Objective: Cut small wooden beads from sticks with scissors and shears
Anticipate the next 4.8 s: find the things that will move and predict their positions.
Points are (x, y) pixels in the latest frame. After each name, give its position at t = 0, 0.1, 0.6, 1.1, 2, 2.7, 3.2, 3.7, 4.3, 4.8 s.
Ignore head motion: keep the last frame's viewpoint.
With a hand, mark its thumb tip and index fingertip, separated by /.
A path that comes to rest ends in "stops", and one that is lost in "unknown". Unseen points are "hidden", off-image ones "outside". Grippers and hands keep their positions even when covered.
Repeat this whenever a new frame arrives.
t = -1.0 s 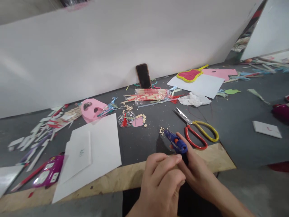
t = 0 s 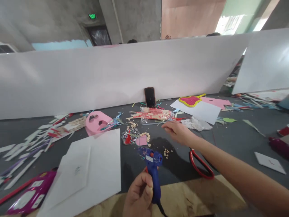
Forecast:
blue hot glue gun: (153, 167) (150, 171) (143, 170) (152, 162) (158, 153) (158, 153) (159, 155) (158, 153) (148, 153) (149, 157)
long translucent glue stick: (154, 124) (154, 124) (164, 103) (187, 136) (201, 152) (204, 155) (204, 155) (202, 153) (180, 145) (187, 147)
left hand: (151, 186)/(150, 189) (147, 190)/(148, 191) (139, 187)/(140, 189) (148, 172)/(147, 174) (167, 169)/(170, 173) (169, 171)/(172, 176) (172, 174)/(175, 178) (169, 165)/(170, 173) (159, 162)/(157, 165) (161, 167)/(160, 170)
right hand: (164, 131)/(161, 129) (156, 126)/(156, 123) (162, 105)/(162, 103) (181, 139)/(171, 137) (180, 149)/(174, 147) (180, 151)/(175, 149) (181, 154)/(176, 152) (177, 151)/(172, 144) (198, 136)/(194, 138) (194, 121)/(194, 109)

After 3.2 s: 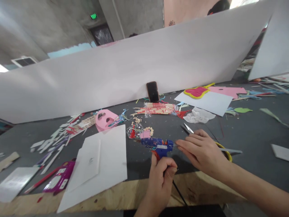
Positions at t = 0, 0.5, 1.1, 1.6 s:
blue hot glue gun: (160, 148) (159, 146) (149, 146) (150, 149)
long translucent glue stick: (206, 148) (205, 146) (184, 138) (190, 140)
left hand: (172, 165)/(176, 170) (169, 157)/(171, 164) (159, 155)/(159, 157) (161, 159)/(161, 162)
right hand: (181, 146)/(177, 145) (178, 144)/(173, 137) (202, 129)/(198, 131) (199, 113)/(199, 100)

